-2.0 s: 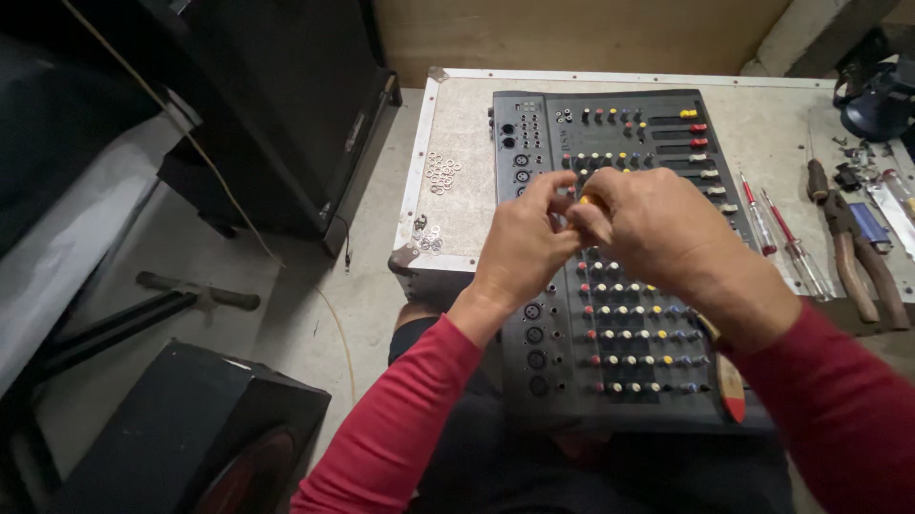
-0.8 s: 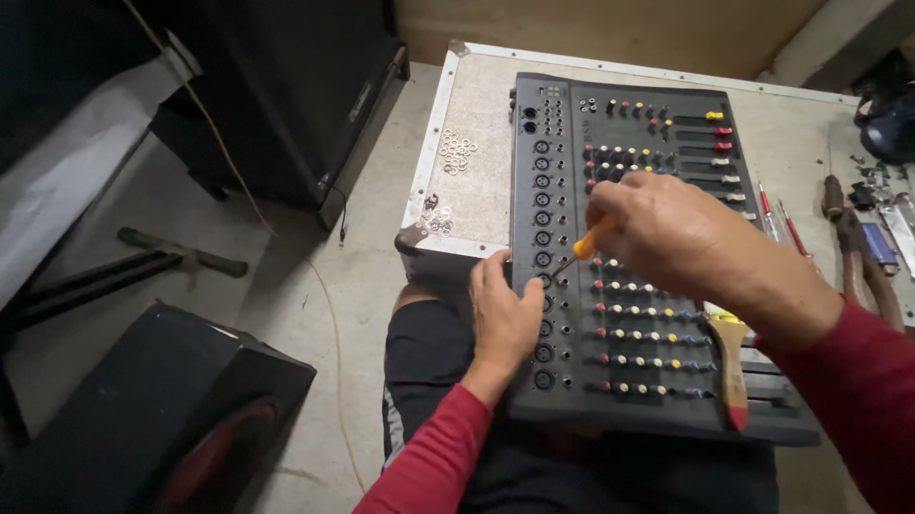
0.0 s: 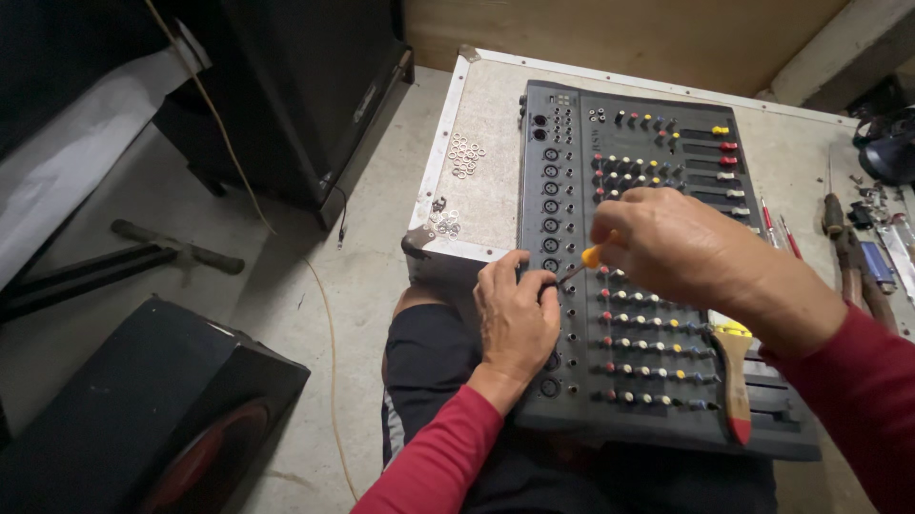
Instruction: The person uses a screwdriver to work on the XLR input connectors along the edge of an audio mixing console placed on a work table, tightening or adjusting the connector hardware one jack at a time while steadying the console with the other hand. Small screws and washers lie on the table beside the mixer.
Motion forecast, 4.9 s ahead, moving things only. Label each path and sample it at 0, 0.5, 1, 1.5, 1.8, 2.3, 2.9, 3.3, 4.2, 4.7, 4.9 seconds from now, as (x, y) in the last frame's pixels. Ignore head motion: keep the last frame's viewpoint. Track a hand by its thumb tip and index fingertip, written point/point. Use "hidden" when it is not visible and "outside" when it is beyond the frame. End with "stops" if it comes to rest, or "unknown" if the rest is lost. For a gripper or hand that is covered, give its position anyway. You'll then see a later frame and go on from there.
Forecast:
left hand: (552, 292)/(549, 279) (552, 293)/(548, 276) (549, 285)/(565, 266) (552, 284)/(554, 277) (543, 288)/(547, 282) (549, 288)/(549, 281) (553, 270)/(539, 268) (542, 282)/(540, 279) (535, 287)/(535, 271) (539, 291)/(527, 237) (542, 292)/(530, 238)
right hand: (594, 256)/(599, 239) (610, 242)/(607, 230) (623, 253)/(622, 242) (617, 257)/(616, 250) (614, 261)/(613, 252) (610, 258)/(612, 249) (625, 263)/(621, 253) (618, 263)/(618, 252) (611, 254)/(619, 240) stops

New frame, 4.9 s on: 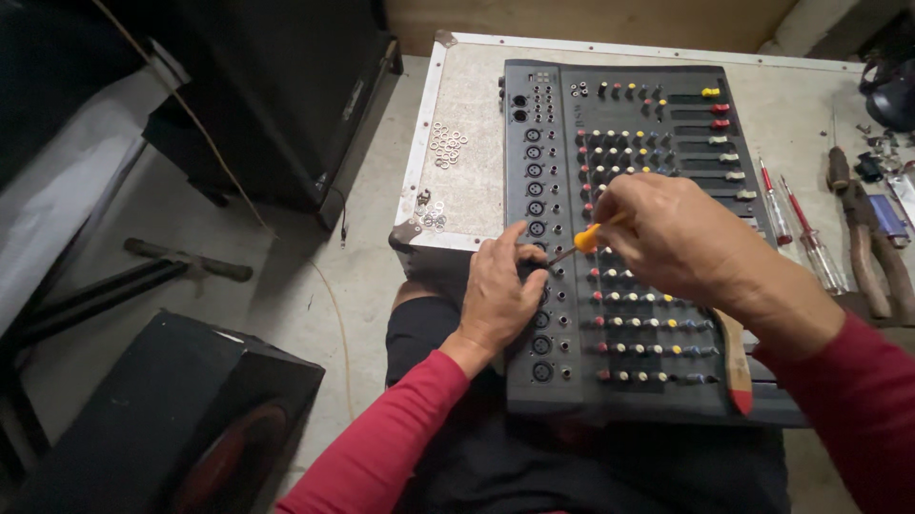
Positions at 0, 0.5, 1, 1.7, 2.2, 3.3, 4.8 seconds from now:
orange-handled screwdriver: (586, 240) (573, 241) (570, 240) (574, 238) (581, 231) (617, 230) (614, 265)
left hand: (540, 274)/(523, 222) (548, 266)/(546, 237) (531, 272)/(533, 236) (518, 266)/(512, 229) (528, 263)/(530, 240) (554, 258)/(572, 220) (534, 266)/(527, 236)
right hand: (602, 232)/(608, 218) (582, 225)/(611, 214) (586, 231)/(574, 234) (595, 232)/(577, 232) (589, 209)/(585, 177) (629, 207)/(656, 180) (630, 260)/(665, 236)

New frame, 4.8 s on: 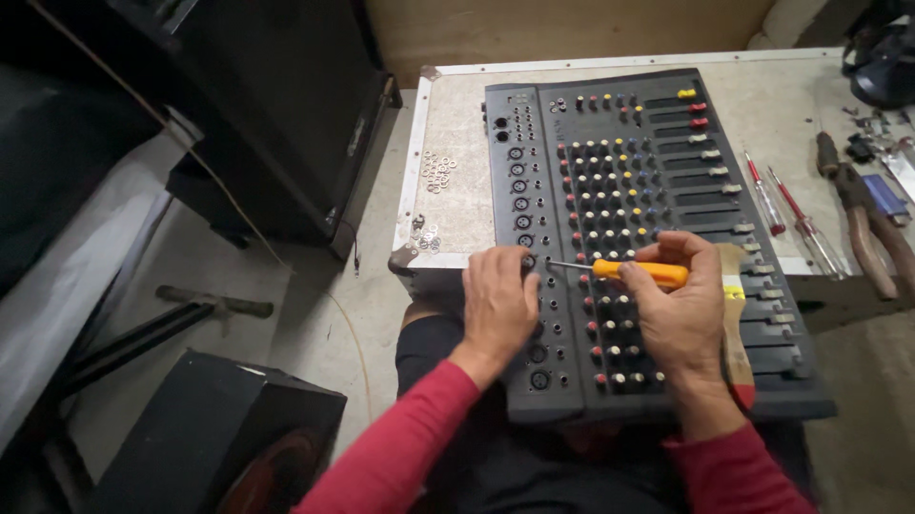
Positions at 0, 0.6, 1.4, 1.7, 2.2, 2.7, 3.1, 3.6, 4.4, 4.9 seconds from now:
orange-handled screwdriver: (612, 270) (600, 250) (600, 240) (596, 240) (583, 242) (584, 240) (578, 241) (579, 238) (579, 245) (581, 251)
left hand: (536, 277)/(525, 249) (553, 288)/(515, 277) (562, 290)/(519, 279) (562, 290)/(518, 279) (562, 289)/(519, 280) (564, 289)/(533, 285) (563, 287)/(535, 287) (550, 282)/(521, 282) stops
right hand: (627, 264)/(660, 236) (594, 238)/(618, 209) (598, 245)/(649, 164) (593, 248)/(642, 168) (586, 237)/(608, 174) (591, 236)/(613, 164) (577, 229)/(597, 175) (592, 224)/(598, 165) (588, 237)/(603, 235) (578, 244)/(607, 238)

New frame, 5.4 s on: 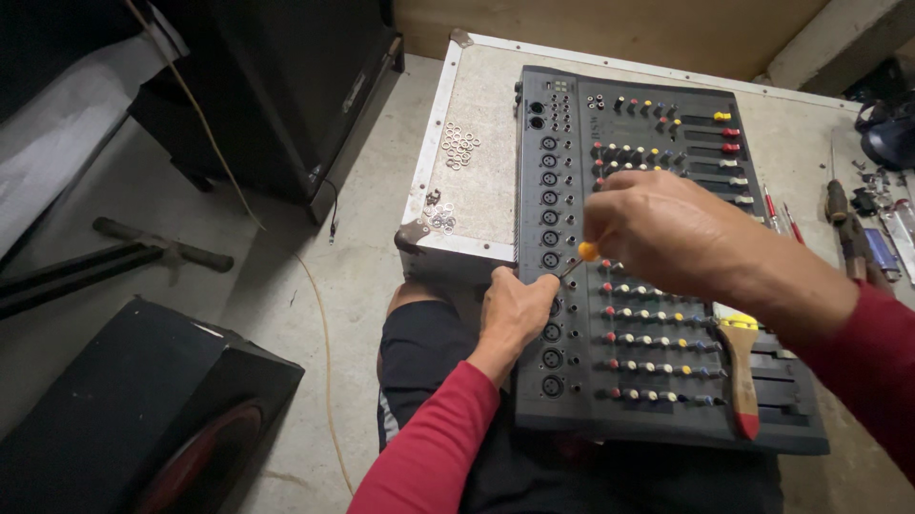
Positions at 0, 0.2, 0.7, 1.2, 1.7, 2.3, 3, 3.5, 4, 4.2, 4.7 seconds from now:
orange-handled screwdriver: (589, 250) (587, 248) (589, 251) (592, 241) (616, 246) (623, 260) (627, 267) (626, 268) (630, 266) (631, 244) (553, 261)
left hand: (547, 278)/(513, 277) (547, 278)/(510, 276) (548, 277)/(510, 275) (540, 275)/(514, 278) (555, 275)/(564, 228) (558, 285)/(572, 268) (557, 276)/(560, 272) (537, 284)/(536, 282) (539, 270)/(536, 269) (509, 222)/(495, 224) (435, 226)/(432, 225)
right hand: (583, 244)/(589, 238) (580, 253)/(573, 226) (603, 252)/(603, 239) (596, 237)/(613, 223) (619, 240)/(645, 230) (635, 253)/(654, 249) (637, 261)/(652, 254) (631, 263)/(647, 256) (636, 261)/(653, 255) (649, 244)/(661, 241) (573, 271)/(580, 263)

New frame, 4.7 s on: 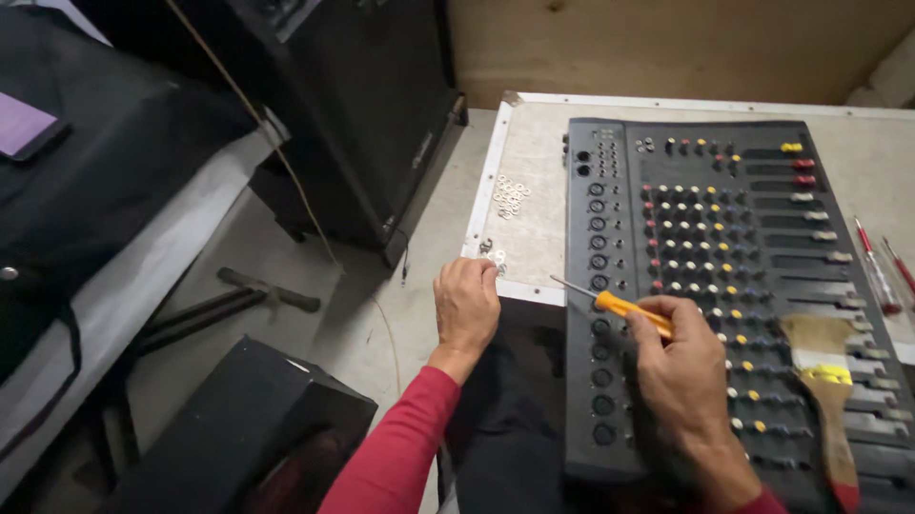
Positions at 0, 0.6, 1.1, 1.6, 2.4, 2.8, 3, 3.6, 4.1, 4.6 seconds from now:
orange-handled screwdriver: (613, 303) (619, 300) (670, 312) (663, 323) (656, 336) (655, 339) (654, 339) (601, 289) (595, 277) (593, 284)
left hand: (494, 270)/(491, 268) (500, 248)/(498, 244) (515, 264)/(513, 257) (572, 318)/(576, 307) (572, 318)/(561, 291) (574, 320)/(562, 292) (574, 320)/(562, 292) (576, 321)/(565, 293) (585, 321)/(574, 295) (598, 316)/(590, 286)
right hand: (635, 313)/(643, 304) (641, 312)/(652, 304) (695, 328)/(709, 320) (689, 342)/(705, 334) (684, 343)/(703, 333) (681, 348)/(700, 345) (680, 348)/(696, 347) (613, 277)/(623, 260) (566, 246)/(607, 229) (584, 278)/(591, 273)

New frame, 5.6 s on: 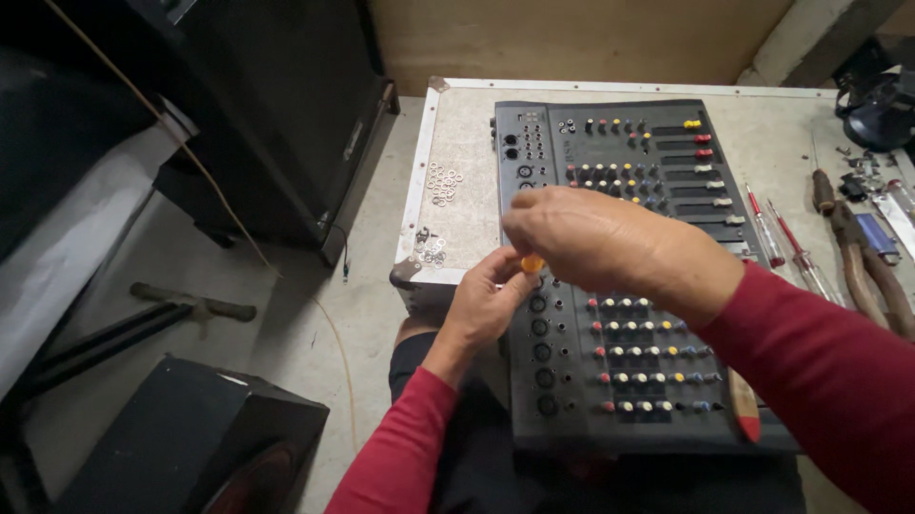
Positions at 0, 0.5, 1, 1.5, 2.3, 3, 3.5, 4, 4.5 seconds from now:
orange-handled screwdriver: (532, 263) (521, 254) (523, 250) (530, 239) (538, 233) (535, 241) (543, 246) (554, 248) (564, 257)
left hand: (533, 275)/(538, 252) (534, 257)/(528, 222) (544, 264)/(534, 254) (543, 258)/(535, 229) (538, 254)/(541, 234) (546, 267)/(520, 255) (537, 283)/(541, 270) (533, 282)/(534, 272) (540, 309)/(508, 275)
right hand: (538, 252)/(524, 249) (510, 231)/(536, 223) (527, 253)/(526, 238) (522, 257)/(513, 238) (531, 249)/(526, 199) (515, 265)/(521, 218) (541, 246)/(530, 189) (531, 269)/(534, 245) (547, 271)/(550, 245)

